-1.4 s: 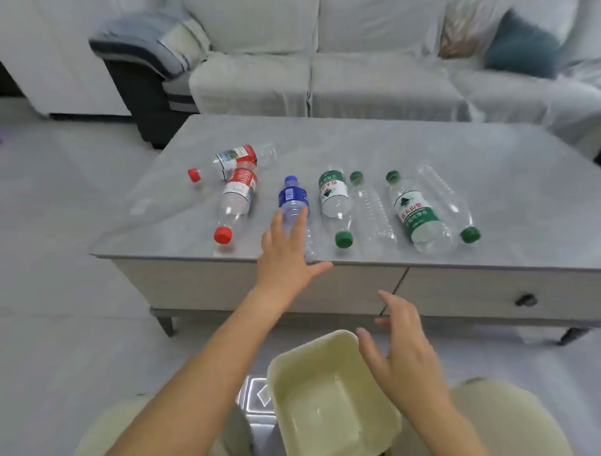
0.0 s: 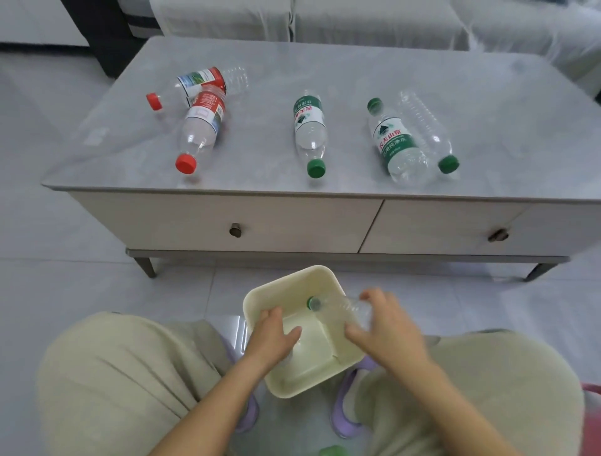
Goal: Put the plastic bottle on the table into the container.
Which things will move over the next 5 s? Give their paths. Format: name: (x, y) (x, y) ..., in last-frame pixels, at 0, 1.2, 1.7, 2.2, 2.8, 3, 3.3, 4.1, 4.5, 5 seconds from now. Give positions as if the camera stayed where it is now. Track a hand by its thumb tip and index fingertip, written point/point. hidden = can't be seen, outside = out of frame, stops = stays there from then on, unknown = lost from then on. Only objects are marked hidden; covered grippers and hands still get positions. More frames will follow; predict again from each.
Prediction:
unlabeled clear bottle with green cap: (342, 309) (315, 337) stops
green-label plastic bottle: (396, 144) (328, 284) (304, 332) (307, 347) (280, 309) (275, 336) (284, 339) (295, 343) stops
unlabeled clear bottle with green cap: (427, 130) (427, 130) (427, 130) (467, 113) (326, 313) (275, 312) stops
green-label plastic bottle: (310, 130) (310, 130) (310, 130) (310, 130) (310, 130) (310, 130) (310, 130) (323, 322) (320, 316) (314, 320)
red-label plastic bottle: (201, 126) (201, 126) (201, 126) (201, 126) (201, 126) (201, 126) (201, 126) (201, 126) (200, 119) (279, 250)
left hand: (299, 326)/(283, 309) (346, 285)/(331, 258) (320, 342)/(306, 321) (322, 357)/(306, 328) (295, 308)/(276, 295) (284, 345)/(272, 316) (300, 358)/(272, 303) (196, 198)/(168, 190) (186, 152)/(175, 135) (254, 280)/(253, 253)
right hand: (345, 327)/(360, 301) (367, 311)/(374, 271) (500, 170)/(531, 149) (478, 126)/(492, 114) (326, 314)/(336, 288) (328, 294)/(334, 267) (305, 178)/(336, 150) (328, 321)/(333, 306) (323, 309)/(324, 290) (323, 322)/(321, 299)

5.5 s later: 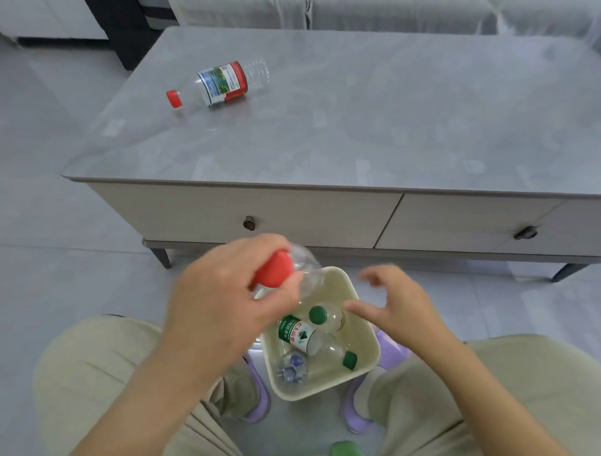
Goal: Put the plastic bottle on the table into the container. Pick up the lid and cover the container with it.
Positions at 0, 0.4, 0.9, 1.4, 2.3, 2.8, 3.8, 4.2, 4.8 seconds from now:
red-label plastic bottle: (294, 270) (285, 332) (279, 326) (273, 318) (283, 329) stops
red-label plastic bottle: (221, 83) (221, 83) (221, 83) (221, 83) (221, 83) (209, 77) (321, 293) hidden hidden
left hand: (305, 281)/(296, 252) (289, 335)/(282, 321) (291, 337)/(282, 321) (292, 328)/(280, 299) (236, 169)/(228, 153) (214, 110)/(180, 82) (80, 284)/(48, 255) unknown
right hand: (342, 305)/(353, 277) (344, 356)/(338, 337) (333, 335)/(336, 323) (335, 343)/(336, 334) (324, 327)/(337, 298) (337, 292)/(345, 307) (322, 315)/(322, 273) unknown

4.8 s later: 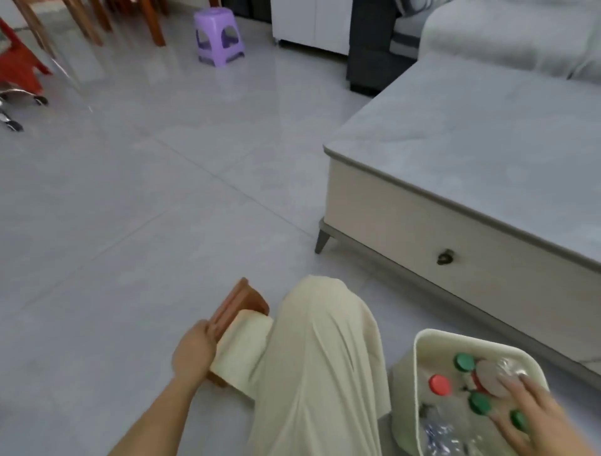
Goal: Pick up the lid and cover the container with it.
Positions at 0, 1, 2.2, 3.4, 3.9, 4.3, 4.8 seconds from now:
cream swing lid with brown rim: hidden outside (489, 407) (500, 418) (490, 415) (413, 364) (269, 285)
cream plastic bin: (467, 400) (467, 400) hidden hidden hidden (392, 432) (286, 334)

